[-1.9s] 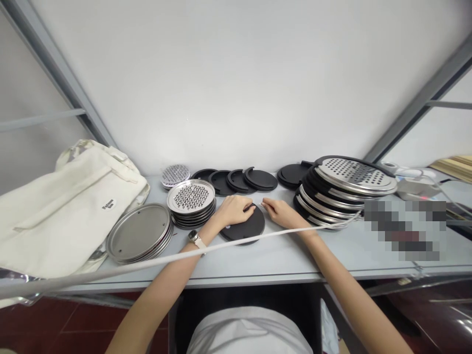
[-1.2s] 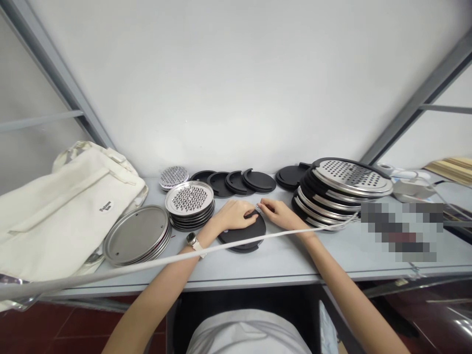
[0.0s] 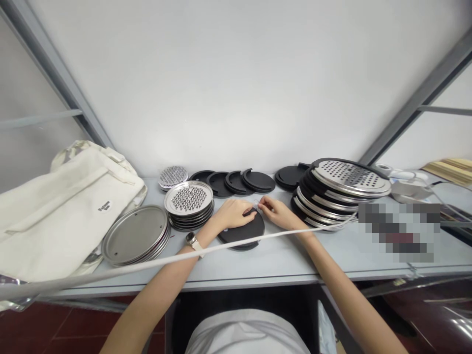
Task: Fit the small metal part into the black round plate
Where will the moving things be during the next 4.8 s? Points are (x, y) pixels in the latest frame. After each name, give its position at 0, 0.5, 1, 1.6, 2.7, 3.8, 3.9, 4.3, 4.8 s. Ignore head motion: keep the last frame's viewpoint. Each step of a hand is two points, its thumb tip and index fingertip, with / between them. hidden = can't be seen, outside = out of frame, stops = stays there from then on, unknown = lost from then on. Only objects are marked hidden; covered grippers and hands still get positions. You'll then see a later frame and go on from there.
left hand: (254, 213)/(247, 216) (252, 211)/(246, 213) (252, 210)/(246, 212) (252, 211)/(246, 214) (257, 216)/(253, 216) (255, 216)/(254, 211) (258, 215)/(257, 210) stops
right hand: (259, 204)/(261, 209) (257, 204)/(259, 209) (257, 203)/(253, 204) (256, 204)/(252, 204) (257, 212)/(259, 209) (260, 206)/(260, 209) (261, 205)/(260, 209) (264, 200)/(264, 203) (262, 202)/(261, 206)

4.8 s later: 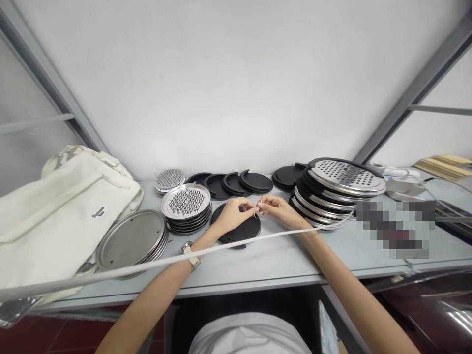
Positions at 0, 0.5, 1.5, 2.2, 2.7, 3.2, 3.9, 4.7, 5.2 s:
small metal part: (259, 209) (256, 211) (259, 212) (262, 221) (264, 220) (259, 212) (257, 208) (260, 214) (259, 212)
left hand: (258, 208)/(256, 213) (251, 219)/(251, 214) (252, 215)/(253, 213) (251, 215)/(253, 213) (251, 215)/(253, 213) (260, 214)/(259, 211) (258, 211)/(253, 207) (252, 215)/(251, 211) (252, 215)/(253, 213)
right hand: (259, 204)/(259, 207) (256, 210)/(256, 208) (257, 210)/(257, 211) (259, 209)/(263, 209) (261, 214)/(260, 208) (261, 206)/(259, 203) (257, 203)/(258, 204) (258, 209)/(260, 209) (256, 208)/(258, 209)

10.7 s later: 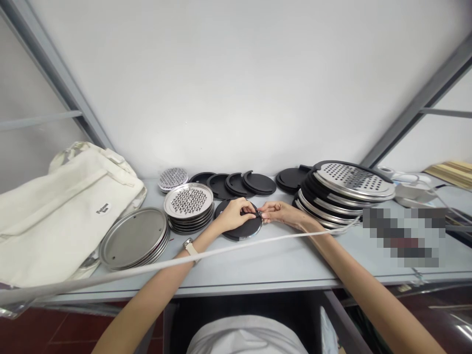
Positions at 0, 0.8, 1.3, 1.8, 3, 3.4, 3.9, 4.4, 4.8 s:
left hand: (254, 216)/(255, 214) (254, 214)/(254, 213) (254, 215)/(253, 213) (254, 214)/(251, 213) (253, 214)/(246, 217) (254, 213)/(246, 217) (254, 214)/(257, 205) stops
right hand: (265, 217)/(259, 212) (261, 213)/(255, 210) (259, 211)/(252, 210) stops

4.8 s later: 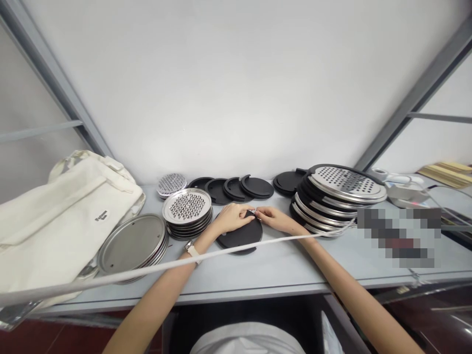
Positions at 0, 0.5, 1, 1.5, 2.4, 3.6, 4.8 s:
left hand: (252, 217)/(255, 211) (253, 217)/(255, 211) (254, 217)/(256, 211) (247, 212)/(244, 207) (251, 218)/(252, 214) (253, 218)/(251, 208) (253, 217)/(256, 210)

